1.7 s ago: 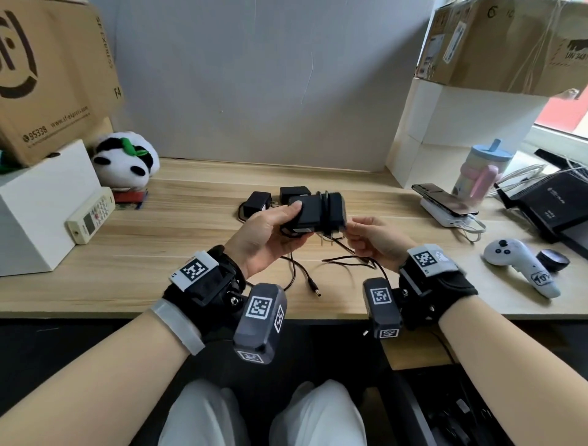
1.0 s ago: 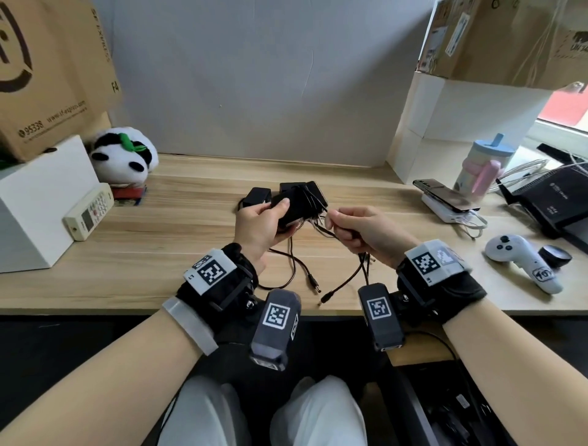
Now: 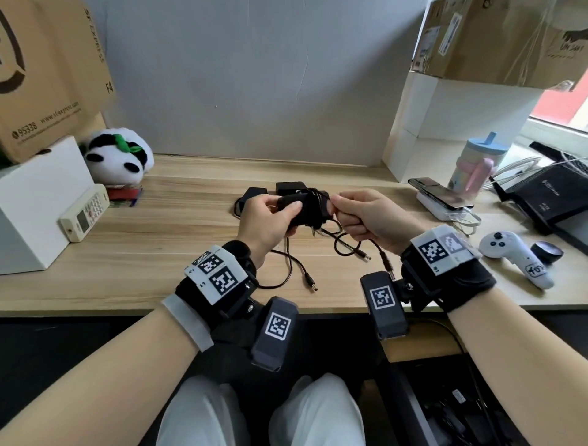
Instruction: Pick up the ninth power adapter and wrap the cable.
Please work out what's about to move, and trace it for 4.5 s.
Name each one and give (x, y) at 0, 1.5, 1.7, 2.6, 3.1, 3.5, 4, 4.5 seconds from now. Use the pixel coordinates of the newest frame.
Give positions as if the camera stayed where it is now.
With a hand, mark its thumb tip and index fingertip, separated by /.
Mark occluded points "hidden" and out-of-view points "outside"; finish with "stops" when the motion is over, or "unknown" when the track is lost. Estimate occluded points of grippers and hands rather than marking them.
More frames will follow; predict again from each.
black power adapter with cable: (304, 208) (319, 246) (311, 250) (303, 235) stops
left hand: (300, 204)/(292, 201) (321, 247)/(320, 228) (314, 239)/(322, 237) (297, 214)/(307, 222) (293, 225)/(302, 227) (291, 226)/(303, 233) (288, 230)/(303, 232) (294, 234)/(303, 226)
right hand: (332, 193)/(333, 212) (327, 199)/(322, 220) (320, 211)/(309, 227) (339, 199)/(329, 201) (318, 223)/(315, 224) (318, 231)/(319, 233) (311, 240)/(314, 242) (311, 239)/(314, 238)

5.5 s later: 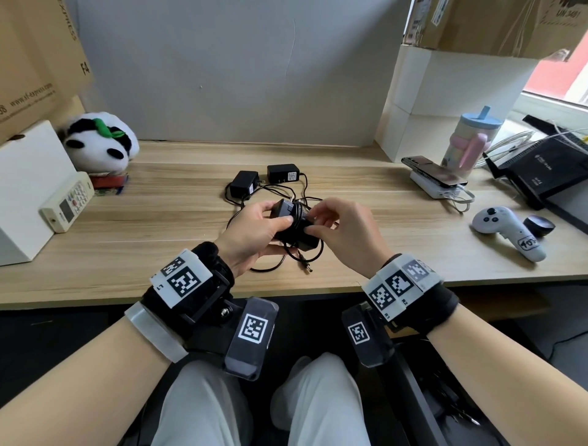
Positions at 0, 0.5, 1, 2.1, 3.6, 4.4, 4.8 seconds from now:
black power adapter with cable: (295, 223) (293, 232) (296, 230) (297, 230) (298, 228) (297, 237) (295, 240)
left hand: (292, 219)/(295, 210) (289, 227)/(295, 214) (291, 231)/(300, 219) (292, 220)/(302, 220) (295, 222)/(302, 218) (294, 236)/(304, 228) (292, 240)/(301, 227)
right hand: (307, 228)/(307, 220) (304, 237)/(302, 230) (304, 227)/(302, 222) (304, 222)/(300, 216) (307, 218)/(307, 216) (307, 227)/(306, 227) (303, 234)/(303, 234)

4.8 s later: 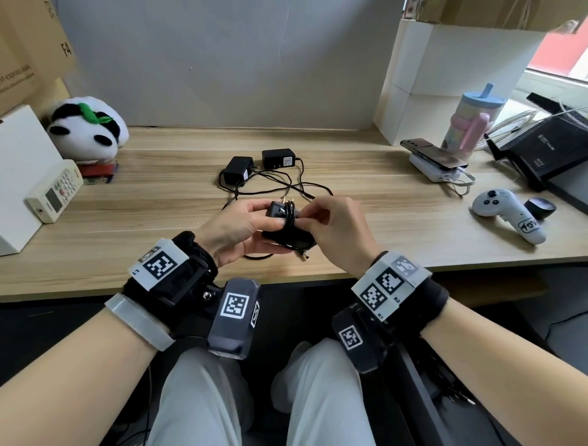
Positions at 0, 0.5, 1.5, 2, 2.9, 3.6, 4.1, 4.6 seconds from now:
black power adapter with cable: (289, 226) (283, 218) (290, 233) (292, 227) (290, 225) (292, 228) (292, 236) (287, 243)
left hand: (286, 226)/(295, 213) (281, 214)/(289, 204) (286, 225)/(297, 221) (287, 222)/(292, 212) (283, 218)/(294, 208) (288, 226)/(299, 210) (291, 236)/(296, 214) (288, 243)/(300, 230)
right hand: (297, 220)/(297, 220) (288, 214)/(279, 195) (295, 222)/(297, 205) (300, 223)/(304, 224) (304, 222)/(306, 218) (303, 218)/(304, 219) (304, 223)/(302, 221) (297, 232)/(280, 217)

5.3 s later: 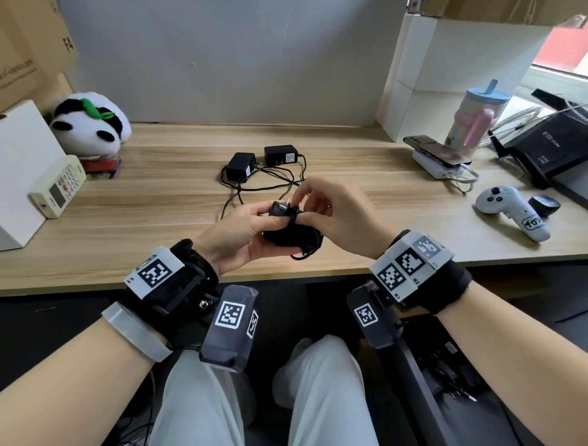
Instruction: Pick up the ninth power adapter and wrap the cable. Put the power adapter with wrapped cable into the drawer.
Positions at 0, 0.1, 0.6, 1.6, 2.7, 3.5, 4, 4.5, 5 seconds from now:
black power adapter with cable: (292, 229) (288, 228) (295, 231) (293, 235) (371, 268) (478, 387) (536, 389) (520, 374) (520, 359)
left hand: (292, 222)/(303, 213) (288, 221)/(297, 212) (295, 223)/(296, 219) (290, 222)/(288, 210) (370, 244)/(370, 247) (489, 353)/(478, 361) (421, 364)/(409, 365) (419, 363)/(406, 361) (418, 354)/(417, 360)
right hand: (299, 217)/(294, 206) (299, 216)/(286, 204) (288, 208)/(299, 212) (298, 201)/(302, 203) (391, 227)/(374, 239) (501, 377)/(483, 380) (554, 397)/(544, 396) (533, 375)/(523, 378) (529, 352)/(521, 347)

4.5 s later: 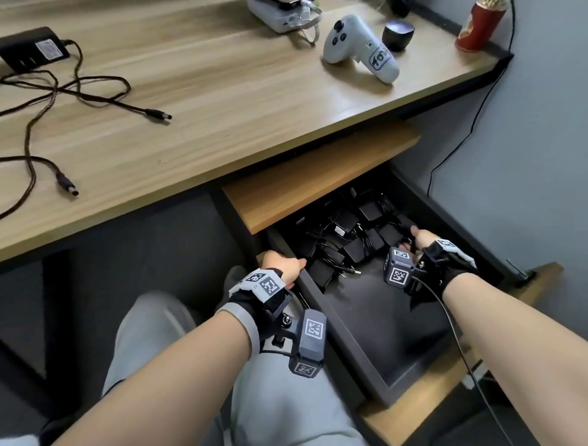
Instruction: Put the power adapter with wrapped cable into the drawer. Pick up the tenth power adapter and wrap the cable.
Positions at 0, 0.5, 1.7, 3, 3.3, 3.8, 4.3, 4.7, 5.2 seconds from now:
black power adapter with cable: (402, 230) (392, 220) hidden hidden hidden hidden hidden hidden hidden
left hand: (306, 260)/(294, 263) (294, 255)/(294, 262) outside outside outside outside outside outside outside
right hand: (411, 227)/(406, 233) (396, 211)/(392, 208) outside outside outside outside outside outside outside

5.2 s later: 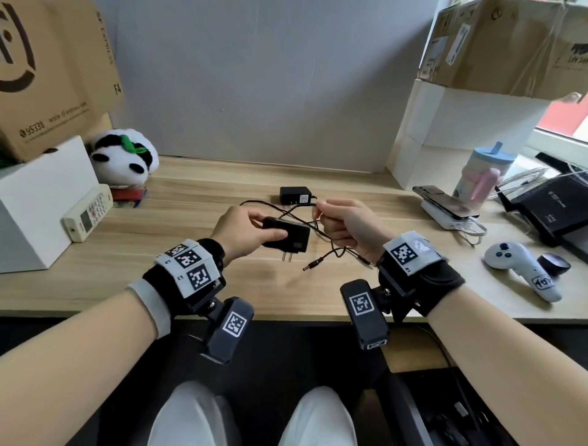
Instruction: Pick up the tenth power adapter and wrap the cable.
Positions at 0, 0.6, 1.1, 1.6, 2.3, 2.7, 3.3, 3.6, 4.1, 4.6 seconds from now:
black power adapter with cable: (286, 235) (278, 202) (297, 220) (270, 213) (294, 211) (306, 234) (287, 219) (285, 214) (296, 228) (286, 227)
left hand: (287, 232)/(276, 224) (267, 198)/(268, 202) (287, 204)/(296, 209) (265, 197)/(253, 199) (285, 196)/(290, 205) (302, 216)/(289, 215) (281, 202)/(266, 210) (274, 200)/(280, 207) (288, 207)/(293, 210) (283, 209)/(267, 211)
right hand: (318, 200)/(318, 216) (303, 238)/(299, 258) (312, 221)/(323, 240) (317, 192)/(316, 213) (318, 221)/(322, 240) (326, 204)/(331, 225) (308, 229)/(307, 250) (299, 237)/(294, 264) (315, 226)/(321, 243) (313, 204)/(310, 224)

